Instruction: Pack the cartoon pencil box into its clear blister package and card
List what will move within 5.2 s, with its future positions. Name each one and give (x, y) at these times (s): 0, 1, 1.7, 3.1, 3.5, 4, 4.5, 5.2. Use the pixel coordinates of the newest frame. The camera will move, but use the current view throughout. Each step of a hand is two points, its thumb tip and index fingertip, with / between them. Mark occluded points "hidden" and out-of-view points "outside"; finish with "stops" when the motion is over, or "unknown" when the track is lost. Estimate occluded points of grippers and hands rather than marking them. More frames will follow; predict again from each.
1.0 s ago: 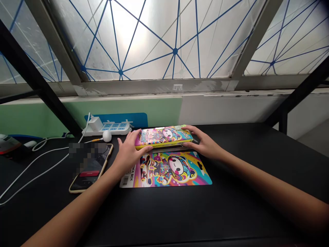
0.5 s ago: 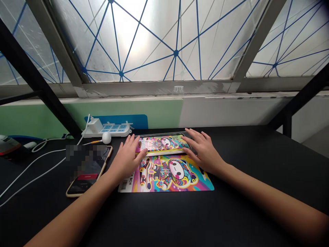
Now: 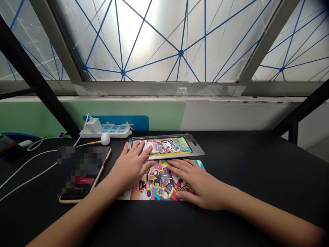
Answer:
cartoon pencil box: (162, 147) (154, 149) (157, 155) (157, 158) (163, 166) (171, 164) (168, 165) hidden
printed cartoon backing card: (164, 180) (179, 194) (208, 168) (231, 165) (224, 173) (231, 171) (217, 170) (173, 163)
clear plastic blister tray: (167, 146) (157, 149) (158, 155) (160, 159) (165, 166) (175, 165) (170, 166) hidden
left hand: (153, 162)/(152, 148) (146, 155)/(147, 149) (152, 163)/(153, 149) (156, 172)/(159, 153) (163, 187)/(166, 160) (147, 149)/(145, 137) (135, 147)/(139, 136) (138, 154)/(131, 138)
right hand: (174, 196)/(165, 168) (185, 169)/(192, 168) (194, 153)/(195, 153) (203, 151)/(211, 153) (193, 154)/(199, 157) (199, 154)/(206, 156) (186, 155)/(186, 150) (167, 157)/(168, 147)

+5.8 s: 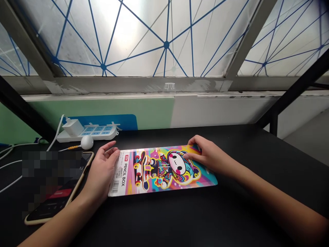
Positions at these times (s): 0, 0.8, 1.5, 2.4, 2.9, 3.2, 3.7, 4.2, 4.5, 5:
cartoon pencil box: hidden (154, 159) (155, 161) (165, 172) (157, 163) (150, 166) (139, 170) (128, 174) (129, 174) (138, 170)
printed cartoon backing card: (161, 169) (155, 168) (157, 179) (165, 151) (158, 155) (157, 161) (157, 161) (174, 159) (176, 160) (186, 161)
clear plastic blister tray: hidden (156, 157) (156, 162) (167, 171) (159, 164) hidden hidden hidden hidden (139, 165)
left hand: (121, 148)/(115, 142) (104, 144)/(106, 161) (136, 176)/(136, 152) (139, 174)/(138, 144) (134, 171)/(135, 164) (138, 179)/(138, 175) (142, 179)/(138, 149) (142, 180)/(138, 151) (142, 179)/(139, 152) (143, 181)/(142, 153)
right hand: (183, 154)/(190, 148) (190, 163)/(207, 165) (181, 173)/(191, 174) (185, 160)/(185, 146) (183, 165)/(180, 158) (175, 175)/(167, 162) (173, 185)/(161, 162) (189, 179)/(180, 158) (172, 182)/(164, 159) (186, 177)/(183, 164)

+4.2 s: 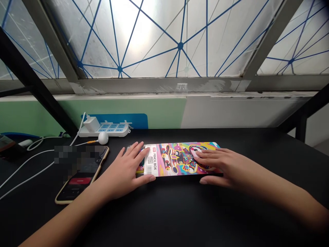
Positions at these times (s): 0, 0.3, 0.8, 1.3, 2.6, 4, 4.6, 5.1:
cartoon pencil box: (140, 169) (141, 170) (150, 166) (143, 153) (155, 161) (163, 149) (164, 150) (161, 147)
printed cartoon backing card: (185, 159) (188, 159) (198, 161) (202, 160) (204, 162) (166, 189) (166, 189) (161, 210)
clear plastic blister tray: hidden hidden (151, 162) (138, 153) (152, 162) (164, 150) stops
left hand: (154, 176)/(149, 148) (154, 176)/(150, 150) (155, 177)/(153, 151) (165, 189)/(165, 156) (157, 172)/(157, 154) (163, 154)/(164, 144) (158, 153)/(163, 146) (156, 153)/(162, 148)
right hand: (201, 180)/(191, 159) (183, 182)/(175, 158) (198, 177)/(194, 165) (173, 182)/(165, 159) (177, 171)/(166, 157) (133, 209)/(136, 204) (133, 212)/(131, 201) (157, 161)/(161, 165)

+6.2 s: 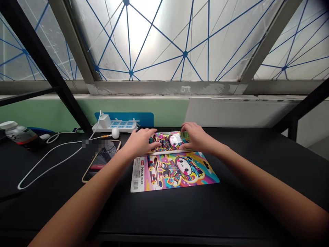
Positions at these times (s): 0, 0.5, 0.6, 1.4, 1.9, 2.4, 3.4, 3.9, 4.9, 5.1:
cartoon pencil box: (166, 141) (177, 155) (177, 167) (178, 169) (181, 172) (180, 172) (177, 173) (175, 173) (174, 169) (176, 169)
left hand: (160, 144)/(157, 132) (155, 163)/(159, 155) (150, 174)/(160, 170) (146, 185)/(148, 153) (146, 188)/(147, 157) (149, 184)/(146, 164) (148, 178)/(148, 164) (150, 191)/(151, 164) (140, 175)/(145, 157) (137, 173)/(143, 157)
right hand: (179, 148)/(180, 135) (205, 160)/(196, 153) (209, 173)/(199, 169) (208, 174)/(202, 160) (213, 155)/(207, 157) (208, 186)/(199, 162) (189, 164)/(185, 160) (172, 162)/(174, 162) (212, 209)/(197, 177) (208, 191)/(203, 158)

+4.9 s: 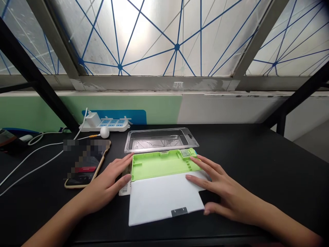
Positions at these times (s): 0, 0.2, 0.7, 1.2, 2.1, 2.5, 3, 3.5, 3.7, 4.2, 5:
cartoon pencil box: (164, 168) (166, 168) (167, 166) (169, 163) (159, 140) (160, 139) (153, 139) (151, 139) (151, 139) (151, 147) (153, 149)
printed cartoon backing card: (125, 187) (125, 187) (125, 187) (125, 187) (125, 187) (125, 187) (165, 165) (169, 167) (170, 168) (199, 147) (210, 146)
clear plastic blister tray: (160, 140) (160, 140) (160, 140) (160, 140) (160, 140) (160, 140) (156, 139) (154, 139) (153, 139) (153, 148) (155, 149)
left hand: (128, 175)/(134, 156) (126, 173)/(133, 156) (122, 171)/(131, 157) (129, 171)/(133, 150) (142, 144)/(132, 131) (147, 148)/(145, 131) (146, 148)/(142, 141) (148, 153)/(146, 137) (147, 152)/(145, 138) (149, 154)/(147, 146) (150, 158)/(149, 144)
right hand: (203, 206)/(188, 175) (199, 188)/(195, 155) (199, 168)/(195, 150) (202, 167)/(198, 149) (183, 144)/(178, 137) (179, 170)/(171, 161) (177, 186)/(172, 171) (175, 163)/(180, 160) (176, 162)/(182, 159) (195, 138)/(204, 146) (195, 137)/(201, 144)

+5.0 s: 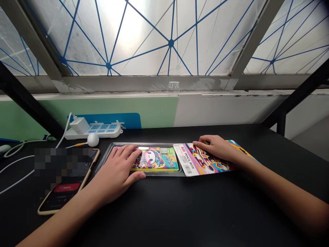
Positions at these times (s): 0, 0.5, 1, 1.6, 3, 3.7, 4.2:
cartoon pencil box: (147, 158) (146, 159) (146, 159) (152, 163) (126, 174) hidden hidden
printed cartoon backing card: (213, 158) (213, 158) (216, 156) (213, 160) (181, 168) (169, 169) (166, 168)
clear plastic blister tray: (149, 159) (148, 160) (149, 159) (155, 163) (122, 176) hidden hidden
left hand: (144, 169)/(142, 153) (144, 170)/(142, 152) (145, 173)/(143, 153) (158, 183)/(156, 157) (105, 146)/(125, 139) (127, 155)/(123, 140) (127, 150)/(126, 143)
right hand: (193, 142)/(200, 150) (188, 144)/(191, 146) (191, 143)/(195, 145) (185, 144)/(191, 149) (150, 154)/(155, 150) (182, 145)/(184, 145) (182, 147)/(185, 153)

